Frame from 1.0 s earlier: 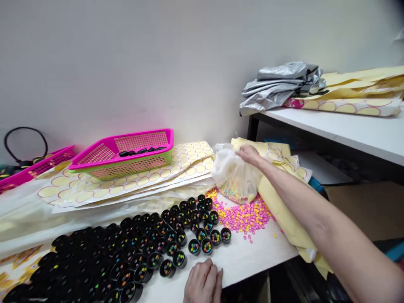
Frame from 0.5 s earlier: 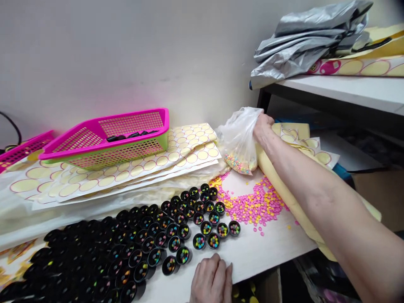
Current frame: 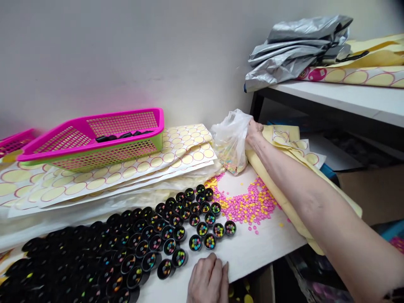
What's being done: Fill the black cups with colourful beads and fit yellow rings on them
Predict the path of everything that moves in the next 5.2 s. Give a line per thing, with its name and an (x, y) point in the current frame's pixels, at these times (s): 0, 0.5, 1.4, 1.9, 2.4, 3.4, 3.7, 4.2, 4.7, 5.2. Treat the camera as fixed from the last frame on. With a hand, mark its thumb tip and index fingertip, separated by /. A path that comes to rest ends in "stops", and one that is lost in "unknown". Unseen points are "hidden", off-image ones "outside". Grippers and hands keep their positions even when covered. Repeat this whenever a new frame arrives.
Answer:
white plastic bag of beads: (231, 142) (244, 140) stops
black cup with beads: (230, 228) (230, 228) (240, 246) (247, 257) (244, 250) (243, 257) (243, 257) (246, 250) (246, 250) (242, 265)
yellow ring with handle: hidden hidden (270, 216) (276, 228) (276, 228) (276, 228) (276, 228) (270, 224) (261, 233) (246, 253)
left hand: (222, 267)/(224, 263) (224, 271)/(227, 268) (242, 232)/(235, 221) (254, 260)/(250, 250) (253, 258)/(242, 244) (247, 258)/(248, 251) (247, 258)/(248, 253) (253, 258)/(248, 253) (255, 259)/(248, 252) (254, 268)/(246, 263)
right hand: (249, 113)/(248, 117) (219, 180)/(214, 182) (274, 220)/(272, 220) unknown

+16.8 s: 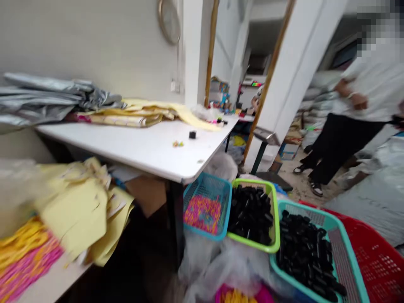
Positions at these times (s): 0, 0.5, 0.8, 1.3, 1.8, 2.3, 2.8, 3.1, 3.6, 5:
handful of yellow rings: hidden hidden outside (55, 279) (20, 258) stops

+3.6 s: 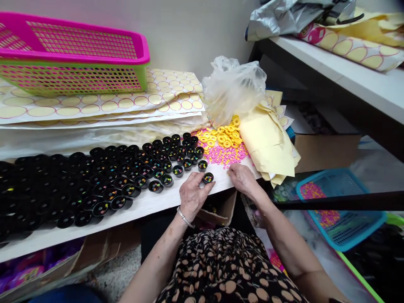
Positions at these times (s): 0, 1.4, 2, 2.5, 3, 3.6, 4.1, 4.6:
black cup with beads: (208, 178) (205, 181) (205, 181) (194, 181) (194, 185) (195, 187) (195, 191) (193, 186)
yellow ring with handle: hidden hidden hidden (206, 177) (197, 182) (198, 183) (196, 188) (197, 182)
left hand: (212, 182)/(208, 177) (210, 184)/(210, 181) (208, 183)/(205, 180) (197, 185)/(196, 184) (197, 188)/(197, 187) (194, 179)/(199, 182) stops
right hand: (231, 172)/(229, 176) (211, 179)/(208, 185) (224, 144)/(226, 143) (205, 185)/(207, 172) (195, 188)/(198, 179) (193, 189)/(197, 180) (194, 177)/(195, 181) (192, 185)/(194, 184)

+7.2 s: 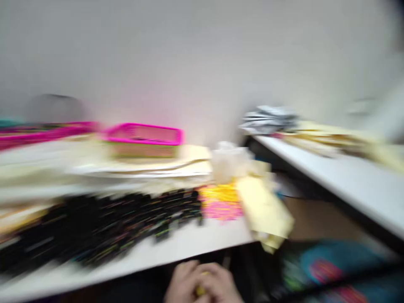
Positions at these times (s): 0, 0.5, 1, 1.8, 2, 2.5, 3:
black cup with beads: hidden hidden hidden (255, 266) (254, 267) (264, 287) (263, 292)
yellow ring with handle: hidden hidden (264, 270) (261, 266) (262, 268) (268, 284) (267, 290)

